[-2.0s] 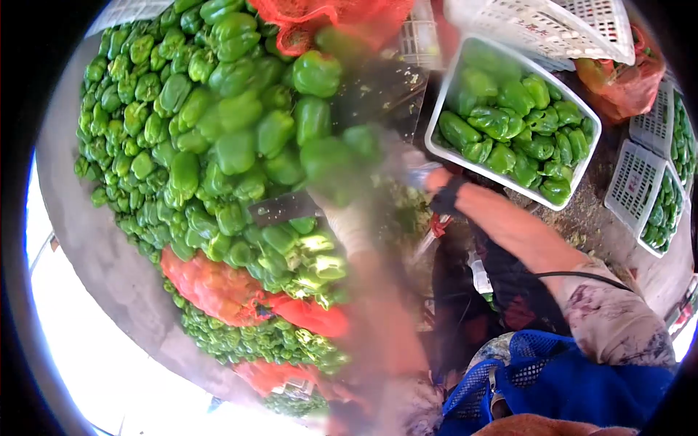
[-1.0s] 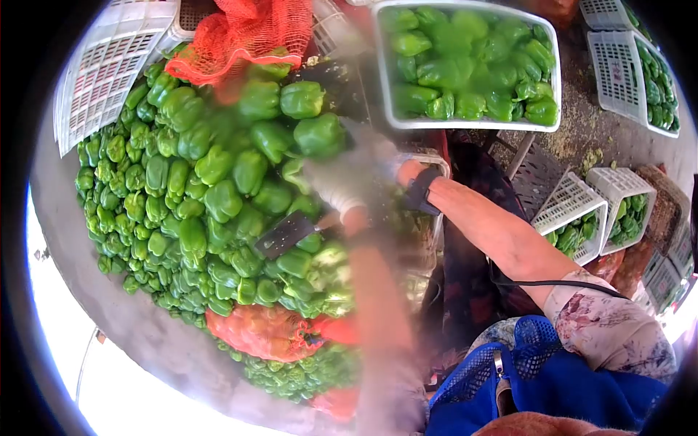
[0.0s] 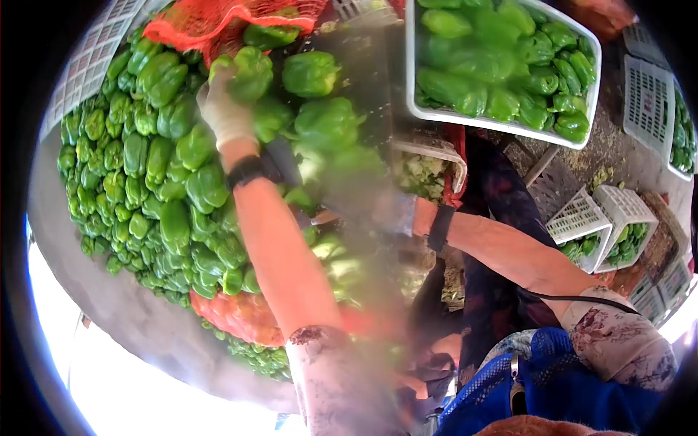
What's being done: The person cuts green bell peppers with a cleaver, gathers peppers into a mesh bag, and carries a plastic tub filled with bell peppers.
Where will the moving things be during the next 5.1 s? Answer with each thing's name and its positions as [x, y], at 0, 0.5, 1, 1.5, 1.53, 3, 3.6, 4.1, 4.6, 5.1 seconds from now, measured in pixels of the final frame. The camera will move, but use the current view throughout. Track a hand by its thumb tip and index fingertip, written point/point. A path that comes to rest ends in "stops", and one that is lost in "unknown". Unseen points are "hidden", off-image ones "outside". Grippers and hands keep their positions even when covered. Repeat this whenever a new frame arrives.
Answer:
cleaver: [284, 166] [283, 207] [284, 247] [371, 253] [372, 251] hidden [371, 258] [369, 249] [367, 239] [353, 248]
green bell pepper: [246, 74] [288, 251] [356, 264] [362, 248] [361, 247] [366, 245] [356, 241] [362, 226] [362, 231] [339, 206]
left hand: [247, 91]/[230, 72] [279, 282]/[267, 265] [352, 277]/[344, 258] [386, 247]/[344, 245] [385, 246]/[346, 245] [387, 240]/[361, 237] [329, 277]/[348, 246] [369, 237]/[349, 246] [382, 233]/[349, 246] [360, 241]/[337, 249]
right hand: [342, 211]/[332, 203] [334, 223]/[329, 215] [334, 255]/[336, 242] [435, 248]/[422, 235] [439, 247]/[425, 236] [409, 211]/[406, 202] [413, 245]/[415, 239] [404, 233]/[407, 231] [404, 212]/[404, 208] [409, 234]/[401, 224]

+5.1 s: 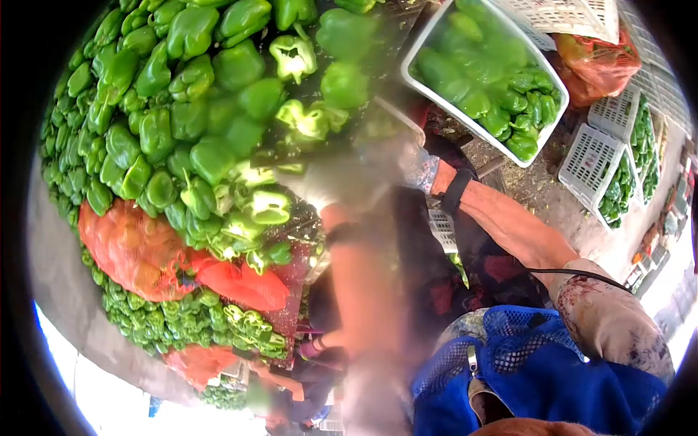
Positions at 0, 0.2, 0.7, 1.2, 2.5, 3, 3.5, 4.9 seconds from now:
cleaver: [305, 161] [353, 126] [353, 91] hidden [363, 23] outside hidden outside
green bell pepper: [303, 118] [282, 144] stops
green bell pepper: [347, 33] [347, 33] [347, 33] [347, 33] [350, 24] [351, 22] [350, 10] outside
green bell pepper: [345, 84] [345, 84] [345, 84] [349, 70] hidden hidden hidden hidden
left hand: [322, 150]/[283, 160] [297, 154]/[284, 155] [338, 88]/[322, 94] [340, 67]/[329, 76] [339, 31]/[322, 44] [347, 25]/[324, 46] [354, 13]/[326, 31] [302, 1]/[297, 5]
right hand: [372, 164]/[364, 154] [391, 153]/[383, 133] [404, 113]/[410, 108] [428, 120]/[411, 98] [407, 54]/[409, 60] [403, 17]/[402, 18] outside [405, 28]/[394, 13]

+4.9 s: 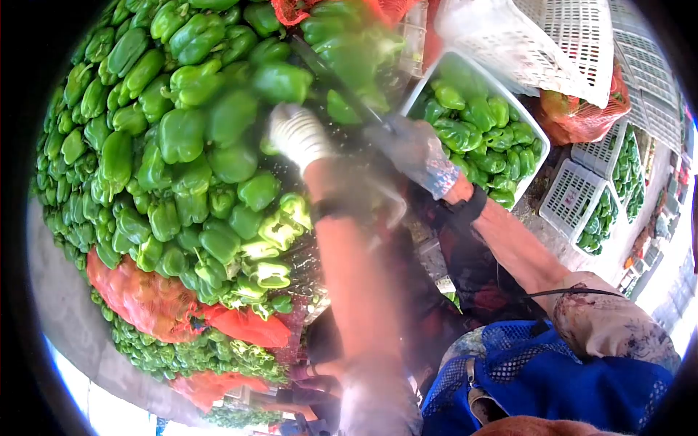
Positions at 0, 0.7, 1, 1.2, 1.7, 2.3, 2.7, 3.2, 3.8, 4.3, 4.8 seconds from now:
cleaver: [333, 82] [282, 88] [288, 96] [282, 76] [298, 94] [315, 99] [327, 102] [342, 107] [303, 124] [296, 142] [296, 150]
green bell pepper half: [270, 142] [290, 137] [304, 137] [313, 137] [337, 139] [355, 120] [355, 120] hidden hidden hidden hidden
green bell pepper: [281, 83] [281, 83] [285, 92] [287, 93] [289, 89] [286, 70] stops
green bell pepper: [231, 117] [231, 117] [231, 117] [231, 117] [231, 117] [241, 102] [248, 88] [280, 132] [294, 130] [295, 139] [308, 129]
green bell pepper: [232, 161] [232, 161] [232, 161] [232, 161] [232, 161] [232, 161] [232, 161] [232, 161] [232, 161] [236, 157] [257, 130]
left hand: [285, 104]/[281, 102] [284, 149]/[273, 155] [282, 109]/[253, 134] [285, 107]/[254, 130] [283, 115]/[258, 122] [253, 120]/[229, 97] [273, 123]/[256, 89] [279, 122]/[252, 137] [290, 144]/[284, 142] [223, 178]/[223, 184] [243, 148]/[234, 152]
right hand: [384, 149]/[373, 131] [315, 118]/[330, 121] [322, 130]/[336, 126] [327, 129]/[336, 121] [348, 131]/[336, 123] [364, 186]/[360, 166] [378, 196]/[373, 175] [382, 102]/[381, 89] [366, 151]/[353, 142] [346, 182]/[343, 174] [351, 189]/[349, 171]

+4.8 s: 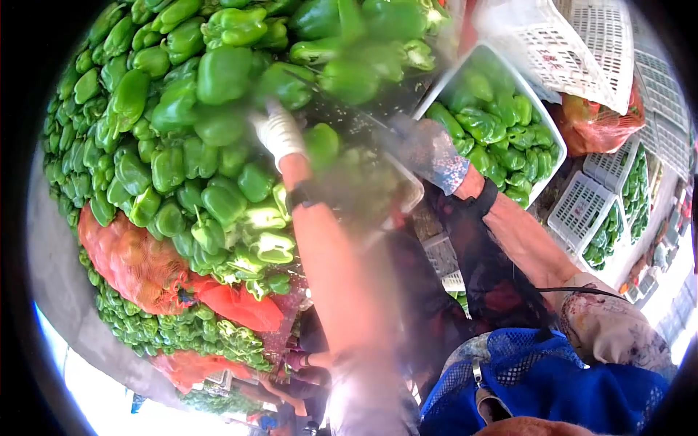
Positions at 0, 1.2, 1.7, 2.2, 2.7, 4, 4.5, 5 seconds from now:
cleaver: [333, 98] [311, 83] [300, 85] [279, 88] [331, 161] [268, 143] [326, 143] [316, 153]
green bell pepper: [286, 85] [306, 82] [299, 94] [289, 107] [289, 107] hidden hidden hidden
green bell pepper: [226, 74] [226, 74] [226, 74] [238, 85] [218, 118] [265, 147] [288, 137] [288, 137]
green bell pepper: hidden hidden hidden hidden hidden [318, 248] [305, 188] [311, 175]
left hand: [272, 93]/[258, 102] [289, 92]/[273, 89] [289, 104]/[270, 98] [244, 90]/[215, 90] [223, 119]/[195, 122] [317, 243]/[313, 240] [311, 180]/[290, 185] [315, 177]/[290, 179]
right hand: [386, 147]/[385, 129] [369, 117]/[352, 109] [329, 119]/[338, 119] [329, 141]/[336, 132] [378, 193]/[387, 184] [309, 146]/[318, 139] [386, 193]/[374, 173] [362, 158]/[367, 146]

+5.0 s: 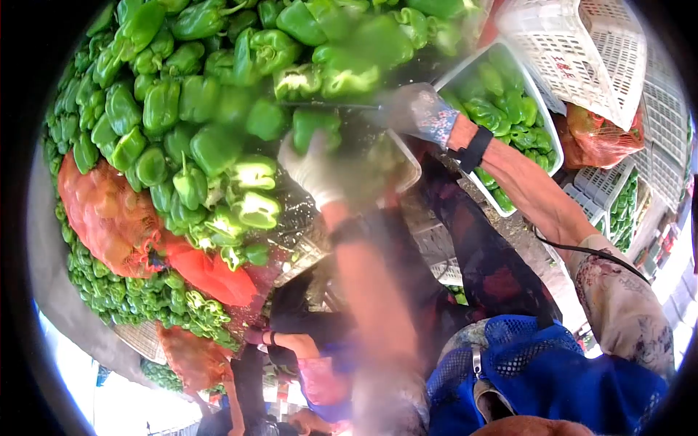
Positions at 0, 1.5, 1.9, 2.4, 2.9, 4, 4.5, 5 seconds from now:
cleaver: [327, 106] [334, 97] [329, 109] [321, 126] [313, 144] hidden [277, 201] [287, 191]
green bell pepper: [316, 129] [307, 98] hidden hidden hidden hidden hidden hidden
green bell pepper: [266, 119] [262, 128] [302, 159] [301, 155] [305, 146] [329, 143] hidden hidden
green bell pepper: [215, 148] [215, 148] [215, 148] [215, 148] [215, 148] [285, 151] hidden hidden
left hand: [322, 130]/[292, 131] [285, 114]/[244, 131] [290, 165]/[280, 169] [296, 165]/[279, 162] [225, 173]/[210, 178] [312, 186]/[280, 186] [279, 235]/[251, 236] [218, 257]/[210, 260]
right hand: [376, 117]/[381, 107] [385, 102]/[394, 98] [396, 63]/[367, 48] [355, 188]/[356, 179] [357, 172]/[337, 162] [321, 181]/[315, 167] [304, 224]/[299, 212] [265, 255]/[257, 252]

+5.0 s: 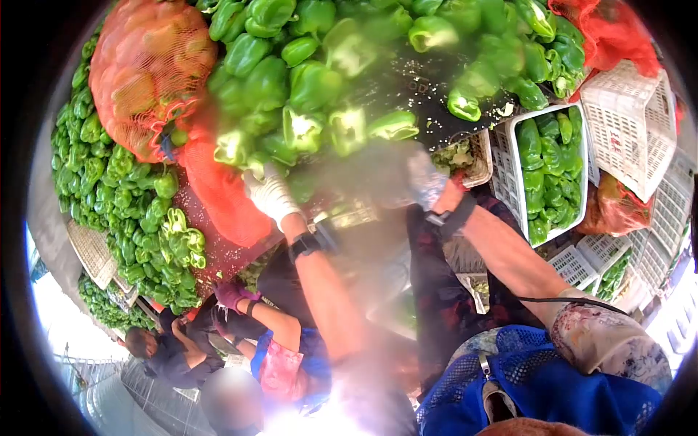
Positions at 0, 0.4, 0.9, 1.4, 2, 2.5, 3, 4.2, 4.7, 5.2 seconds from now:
cleaver: [426, 118] [436, 116] [470, 103] [445, 48] [418, 91] [397, 126] [420, 124] [459, 114] [417, 105] [435, 122]
green bell pepper: [314, 85] [314, 54] [403, 97] [410, 72] hidden hidden hidden hidden hidden hidden
green bell pepper: hidden hidden hidden hidden [265, 82] [243, 90] [310, 161] [404, 106] [413, 102] [413, 100]
left hand: [273, 158]/[253, 161] [351, 79]/[326, 49] [405, 90]/[389, 79] [412, 85]/[393, 70] [341, 104]/[311, 95] [283, 76]/[249, 71] [313, 174]/[297, 173] [404, 119]/[390, 117] [401, 118]/[389, 119] [403, 106]/[382, 106]
right hand: [376, 167]/[366, 159] [447, 145]/[453, 139] [487, 140]/[483, 130] [479, 126]/[470, 111] [400, 174]/[392, 160] [413, 165]/[421, 158] [424, 158]/[434, 156] [466, 155]/[463, 140] [462, 153]/[466, 140] [453, 146]/[448, 141]

